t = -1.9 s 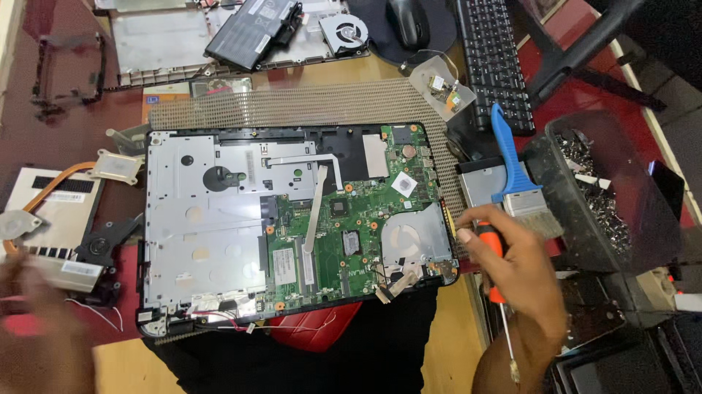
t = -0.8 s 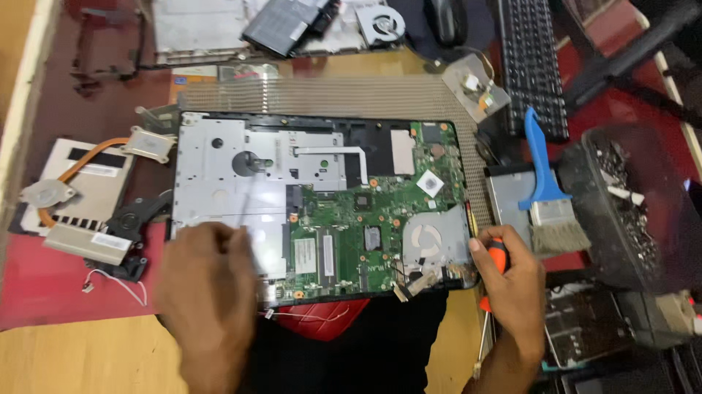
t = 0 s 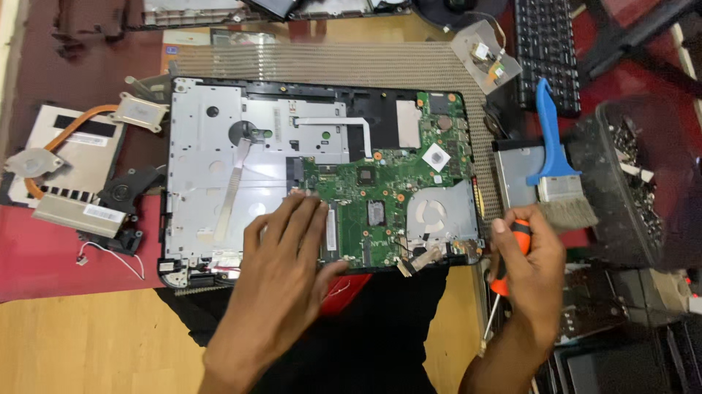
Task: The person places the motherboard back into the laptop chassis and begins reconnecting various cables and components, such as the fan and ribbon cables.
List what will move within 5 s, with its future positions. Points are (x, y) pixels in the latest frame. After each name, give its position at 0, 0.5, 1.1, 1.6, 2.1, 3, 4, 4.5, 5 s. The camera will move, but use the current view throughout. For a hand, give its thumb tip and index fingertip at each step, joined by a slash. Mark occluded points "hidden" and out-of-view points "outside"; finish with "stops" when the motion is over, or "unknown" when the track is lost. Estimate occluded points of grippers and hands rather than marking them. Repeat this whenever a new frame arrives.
orange-handled screwdriver: (503, 280) (472, 251) (460, 251) (466, 252) (461, 248) (498, 236) (501, 236) (528, 219) (497, 168)
left hand: (347, 261)/(326, 204) (383, 266)/(387, 220) (436, 338)/(435, 334) outside (401, 309)/(413, 298) (399, 237)/(419, 223) (410, 144)/(433, 137) (440, 129)/(446, 121) (436, 120)/(443, 117)
right hand: (499, 222)/(505, 232) (440, 261)/(430, 242) (428, 269)/(422, 257) (434, 243)/(411, 215) (429, 245)/(407, 213) (473, 218)/(465, 183) (479, 212)/(486, 177) (501, 199)/(512, 165) (464, 120)/(468, 127)

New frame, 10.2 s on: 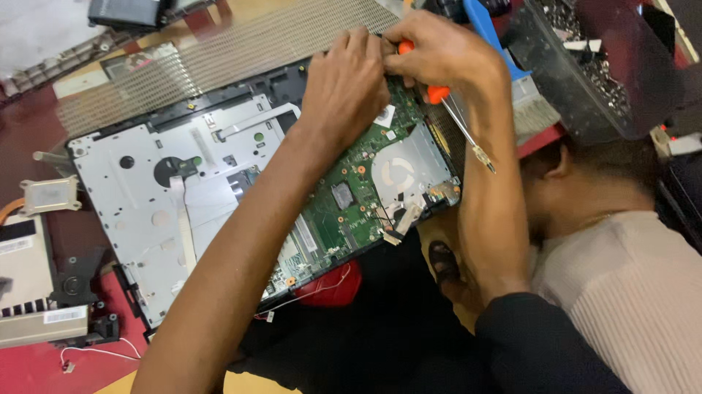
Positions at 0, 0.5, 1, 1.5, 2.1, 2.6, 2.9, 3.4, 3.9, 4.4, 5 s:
left hand: (373, 74)/(372, 58) (375, 80)/(371, 58) (375, 78)/(367, 57) (374, 75)/(366, 65) (365, 78)/(367, 66) (358, 71)/(366, 68) (366, 69)/(367, 68) (381, 81)/(372, 54) (387, 88)/(375, 57) (380, 76)/(370, 55) (375, 74)/(375, 61)

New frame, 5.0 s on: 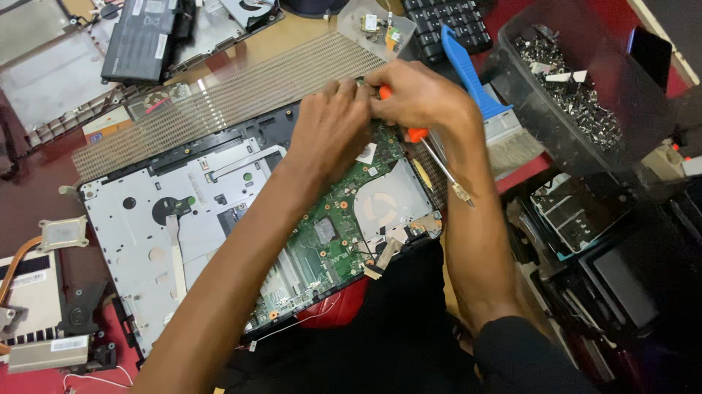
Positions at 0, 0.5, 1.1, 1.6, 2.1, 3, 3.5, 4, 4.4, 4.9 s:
orange-handled screwdriver: (417, 134) (416, 133) (414, 135) (413, 138) (414, 138) (416, 128) (418, 105) (415, 110) (458, 75) (398, 46)
silver coin cell battery: hidden hidden hidden hidden hidden hidden hidden (398, 35) outside (421, 28)
left hand: (358, 113)/(359, 102) (360, 128)/(354, 104) (366, 137)/(351, 94) (368, 133)/(349, 102) (367, 126)/(350, 99) (355, 121)/(359, 101) (347, 106)/(358, 109) (323, 100)/(358, 93) (332, 121)/(355, 115) (389, 107)/(402, 113)
right hand: (379, 105)/(387, 112) (376, 100)/(391, 106) (377, 103)/(387, 108) (377, 101)/(376, 111) (376, 101)/(389, 108) (375, 76)/(388, 91) (409, 28)/(415, 46) (404, 41)/(402, 30) outside outside

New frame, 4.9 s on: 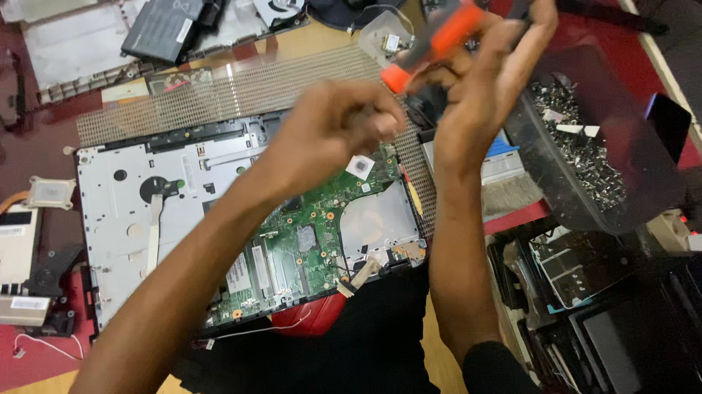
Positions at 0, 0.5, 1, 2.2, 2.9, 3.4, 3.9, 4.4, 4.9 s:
orange-handled screwdriver: (404, 72) (330, 33) (314, 41) (318, 79) (316, 80) (320, 79) (323, 78) (322, 78) (354, 93)
silver coin cell battery: (427, 59) (350, 84) (372, 112) (358, 130) (363, 128) (356, 127) (359, 130) (359, 130) (369, 130)
left hand: (387, 129)/(399, 137) (345, 71)/(365, 58) (323, 82)/(344, 63) (318, 113)/(332, 108) (323, 116)/(324, 109) (354, 125)/(323, 95) (360, 130)/(327, 96) (351, 123)/(328, 95) (358, 132)/(361, 125)
right hand: (483, 35)/outside (344, 89)/(350, 71) (361, 124)/(371, 104) (368, 127)/(367, 122) (371, 128)/(372, 121) (368, 125)/(368, 122) (368, 133)/(363, 122) (367, 138)/(365, 125) (375, 132)/(371, 119)

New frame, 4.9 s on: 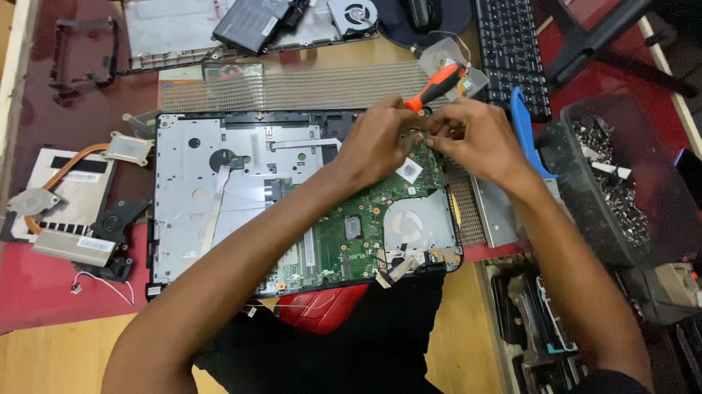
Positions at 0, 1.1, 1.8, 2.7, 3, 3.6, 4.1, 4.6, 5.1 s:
left hand: (414, 137)/(417, 131) (415, 144)/(414, 133) (413, 139)/(416, 141) (411, 135)/(422, 132) (410, 135)/(421, 132) (409, 137)/(417, 134) (406, 134)/(417, 138) (409, 133)/(422, 130) (398, 135)/(418, 137)
right hand: (430, 139)/(429, 127) (434, 137)/(432, 133) (433, 137)/(424, 145) (424, 139)/(426, 133) (420, 133)/(425, 131) (436, 134)/(427, 124) (442, 126)/(434, 126) (425, 128)/(434, 131) (434, 123)/(436, 126)

